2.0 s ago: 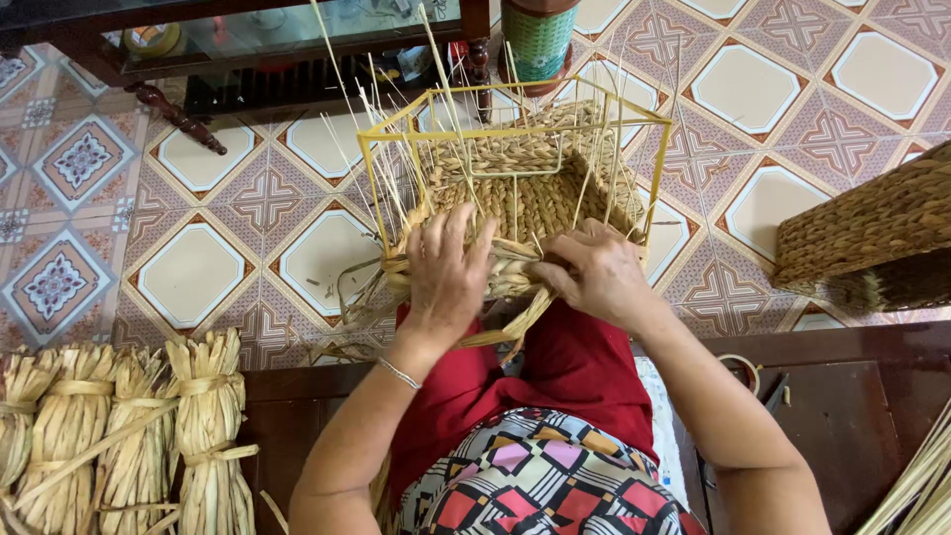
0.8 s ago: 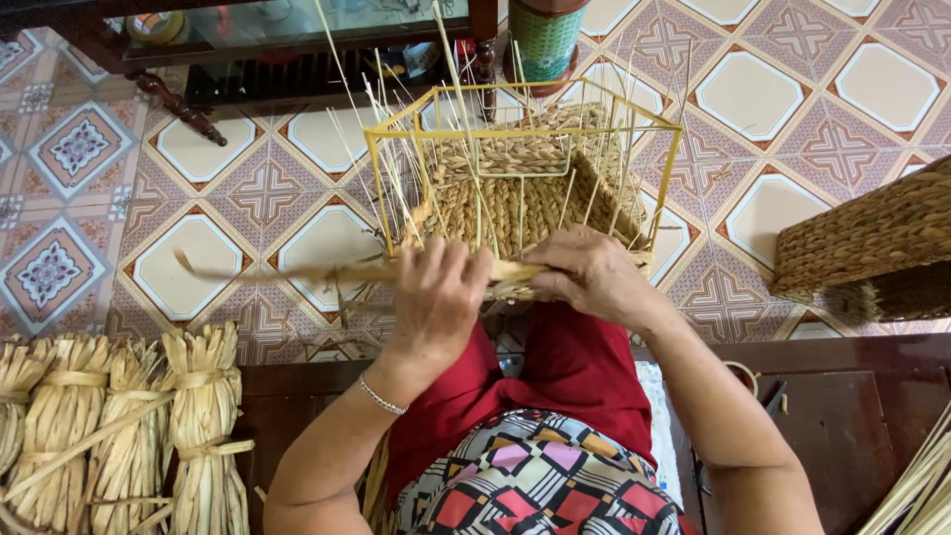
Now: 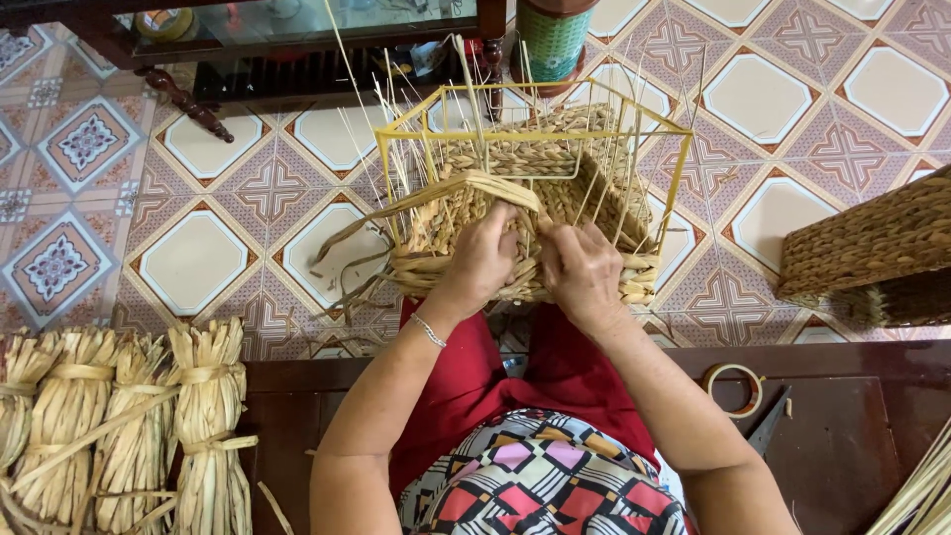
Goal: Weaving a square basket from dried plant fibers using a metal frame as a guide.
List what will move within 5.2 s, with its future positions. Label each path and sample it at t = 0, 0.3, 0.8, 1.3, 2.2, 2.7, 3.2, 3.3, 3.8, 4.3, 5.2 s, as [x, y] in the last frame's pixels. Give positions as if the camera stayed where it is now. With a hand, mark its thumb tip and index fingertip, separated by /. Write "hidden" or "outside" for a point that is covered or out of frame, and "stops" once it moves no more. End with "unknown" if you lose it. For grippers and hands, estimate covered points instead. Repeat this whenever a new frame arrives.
woven basket with yellow metal frame: [530, 205] [532, 207] [526, 210] [527, 213] [535, 210] [548, 209] stops
long dried fiber strand: [446, 189] [429, 250] [590, 343] [629, 187] [638, 198] [584, 203] [402, 283] [400, 289] [392, 304] [371, 294] [518, 316]
short dried fiber strand: hidden hidden hidden hidden [461, 352] [468, 363] [477, 358] [476, 355] [494, 298] [497, 213] [435, 233]
left hand: [514, 232]/[520, 214] [520, 232]/[524, 201] [504, 250]/[507, 228] [507, 260]/[507, 251] [487, 282]/[481, 265] [488, 303]/[474, 278] [319, 267]/[342, 266] [375, 284]/[392, 282] [483, 313]/[470, 308] [511, 282]/[523, 260] [520, 304]/[518, 262]
right hand: [548, 236]/[549, 231] [534, 255]/[537, 250] [551, 234]/[549, 229] [530, 261]/[532, 242] [539, 243]/[562, 237] [547, 245]/[559, 239] [549, 244]/[567, 220] [545, 245]/[565, 227] [550, 292]/[533, 261] [543, 266]/[546, 252] [540, 273]/[535, 268]

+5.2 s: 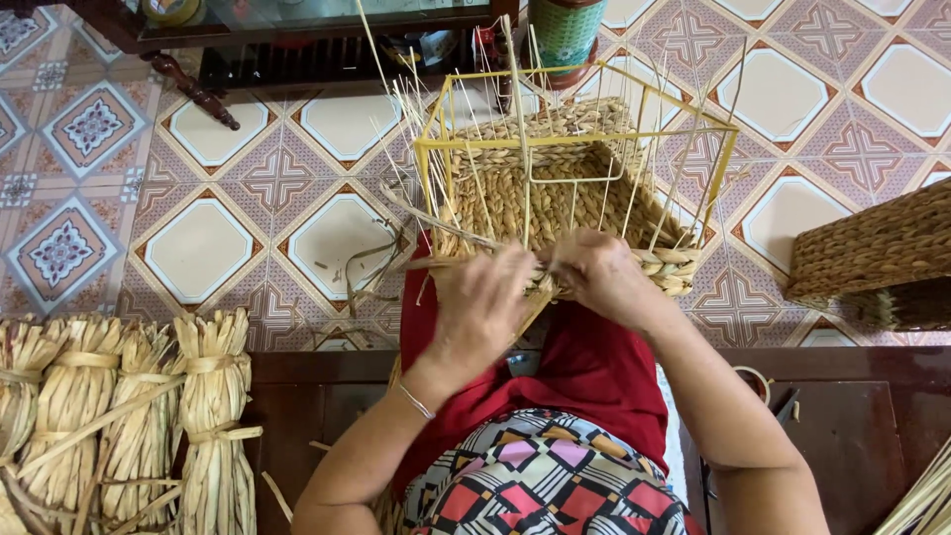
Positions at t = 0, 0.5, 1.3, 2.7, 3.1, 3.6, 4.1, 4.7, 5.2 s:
long dried fiber strand: [528, 312] [505, 335] [353, 222] [375, 333] [363, 333] [361, 286] [498, 306] [458, 355] [364, 285]
short dried fiber strand: [446, 226] [501, 272] [442, 245] hidden hidden [470, 224] [421, 268] hidden hidden
left hand: [530, 299]/[530, 258] [493, 286]/[494, 271] [525, 285]/[525, 266] [479, 292]/[472, 273] [470, 288]/[454, 283] [508, 233]/[494, 207] [514, 300]/[508, 283] [471, 319]/[462, 273] [457, 273]/[456, 258]
right hand: [551, 269]/[546, 264] [548, 247]/[569, 225] [546, 259]/[550, 249] [538, 235]/[547, 225] [514, 278]/[503, 250] [520, 259]/[523, 250] [515, 264]/[513, 252] [510, 248]/[522, 238] [500, 275]/[494, 252]

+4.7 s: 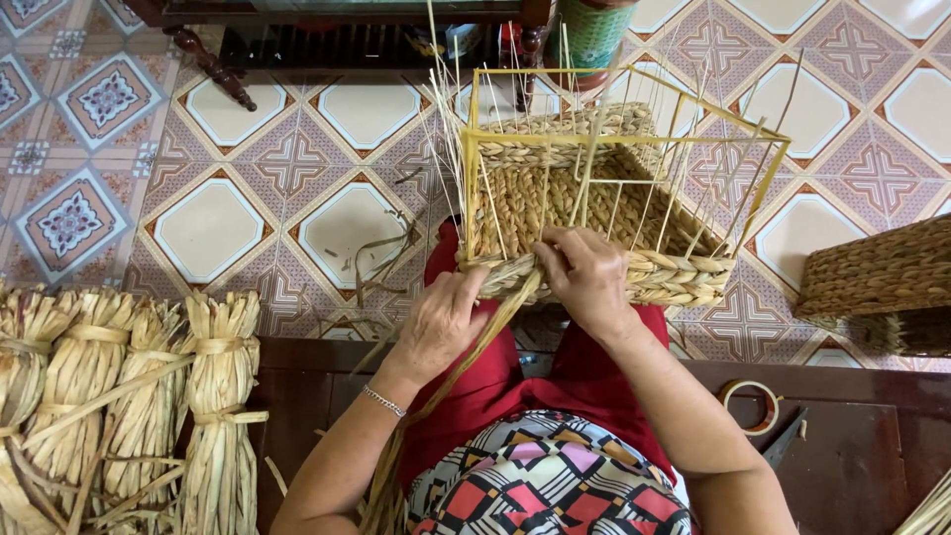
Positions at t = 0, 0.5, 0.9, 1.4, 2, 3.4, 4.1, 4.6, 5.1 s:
woven basket with yellow metal frame: [609, 204] [612, 204] [618, 206] [624, 207] [631, 204] [629, 208] [631, 215] [619, 210] [637, 212]
long dried fiber strand: [475, 349] [387, 274] [436, 233] [476, 372] [478, 364] [474, 334] [473, 340] [477, 351] [480, 353]
short dried fiber strand: hidden hidden hidden [518, 319] [512, 320] [505, 180] [455, 252] [415, 279] [428, 291]
left hand: [488, 315]/[484, 268] [479, 268]/[479, 253] [504, 256]/[501, 254] [497, 253]/[488, 229] [512, 335]/[503, 270] [470, 254]/[476, 249] [437, 249]/[455, 266] [390, 347]/[382, 330] [423, 333]/[418, 333]
right hand: [534, 246]/[547, 237] [523, 272]/[519, 249] [542, 254]/[542, 244] [534, 267]/[532, 261] [536, 237]/[554, 219] [517, 256]/[518, 241] [503, 258]/[516, 247] [521, 247]/[530, 252] [534, 276]/[527, 238]

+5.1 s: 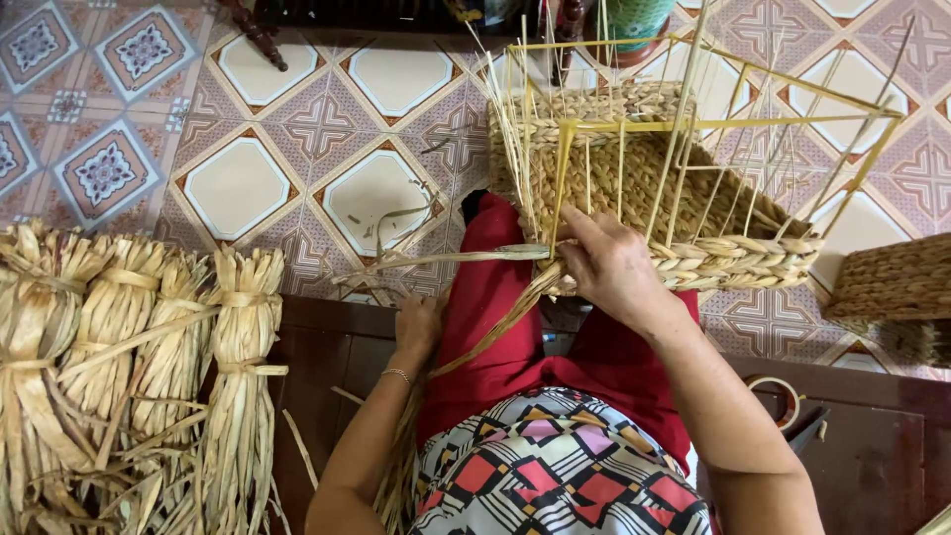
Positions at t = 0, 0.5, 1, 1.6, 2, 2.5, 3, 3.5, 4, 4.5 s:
woven basket with yellow metal frame: [681, 190] [681, 188] [677, 188] [681, 188] [683, 189] [684, 184] [655, 123] [581, 158] stops
long dried fiber strand: [502, 324] [505, 318] [505, 322] [506, 327] [456, 271] [517, 262] [557, 205] [660, 292] [648, 293] [647, 310]
short dried fiber strand: [453, 257] [461, 256] [438, 275] [440, 262] [441, 261] [499, 206] [577, 11] [624, 139] [640, 152] [625, 239]
long dried fiber strand: [409, 409] [460, 316] [370, 282] [380, 272] [374, 269] [378, 266] [483, 252] [557, 356] [567, 353] [582, 355]
left hand: [439, 304]/[434, 303] [463, 319]/[467, 295] [540, 242]/[533, 236] [539, 270]/[548, 257] [541, 290]/[543, 265] [518, 230]/[510, 201] [447, 166]/[417, 161] [453, 179]/[409, 159] [468, 178]/[437, 140] [692, 213]/[697, 206]
right hand: [563, 250]/[560, 210] [561, 245]/[562, 229] [562, 251]/[561, 219] [569, 247]/[569, 236] [573, 255]/[572, 229] [560, 249]/[568, 241] [756, 124]/[749, 117] [765, 195]/[767, 180] [737, 205]/[747, 179] [733, 218]/[737, 208]

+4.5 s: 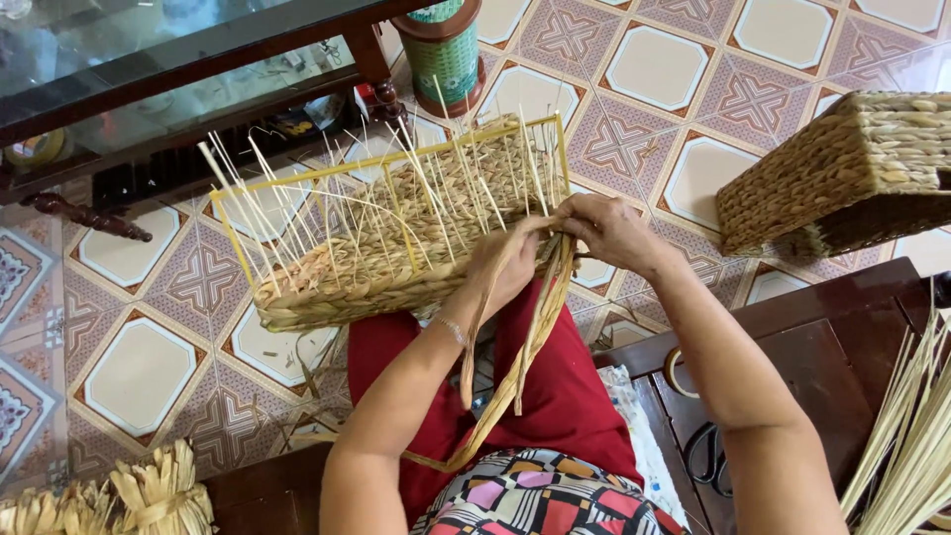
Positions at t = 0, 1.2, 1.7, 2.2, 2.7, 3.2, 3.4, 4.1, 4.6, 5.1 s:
short dried fiber strand: [487, 282] [431, 313] [482, 255] [427, 313] [523, 266] [515, 282] [511, 276] [481, 323] [497, 313] [471, 260]
long dried fiber strand: [493, 409] [497, 405] [427, 305] [469, 309] [437, 300] [441, 301] [438, 303] [373, 333] [369, 362] [347, 367]
left hand: [531, 234]/[535, 224] [528, 277]/[560, 262] [505, 238]/[507, 228] [538, 279]/[553, 278] [521, 218]/[519, 222] [492, 237]/[510, 239] [539, 280]/[535, 285] [490, 254]/[480, 240] [502, 293]/[495, 257] [481, 250]/[489, 249]
right hand: [561, 227]/[561, 216] [546, 216]/[552, 193] [554, 250]/[540, 230] [546, 229]/[545, 225] [549, 236]/[549, 227] [544, 239]/[546, 227] [540, 236]/[542, 224] [531, 240]/[541, 238] [525, 227]/[536, 198] [532, 255]/[515, 236]

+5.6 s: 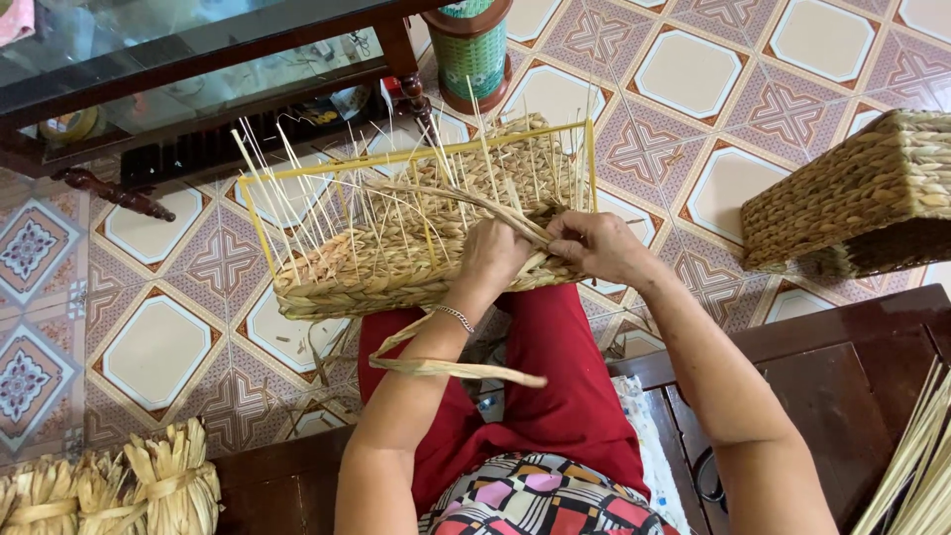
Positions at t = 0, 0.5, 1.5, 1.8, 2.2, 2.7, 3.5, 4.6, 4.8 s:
short dried fiber strand: [468, 201] [455, 214] [491, 271] hidden hidden hidden [483, 312] [450, 228] [489, 235]
long dried fiber strand: [389, 357] [397, 374] [368, 369] [378, 331] [446, 300] [486, 320] [378, 304] [382, 320] [379, 329]
left hand: [526, 236]/[521, 237] [544, 284]/[541, 281] [487, 313]/[477, 310] [461, 241]/[461, 232] [511, 229]/[503, 224] [533, 296]/[533, 285] [429, 304]/[410, 314] [496, 263]/[487, 252] [486, 238]/[486, 238]
right hand: [551, 248]/[552, 243] [540, 243]/[544, 236] [527, 241]/[522, 232] [525, 260]/[516, 242] [532, 246]/[532, 240] [519, 243]/[520, 236] [520, 242]/[529, 240] [511, 254]/[511, 244] [518, 253]/[515, 246]

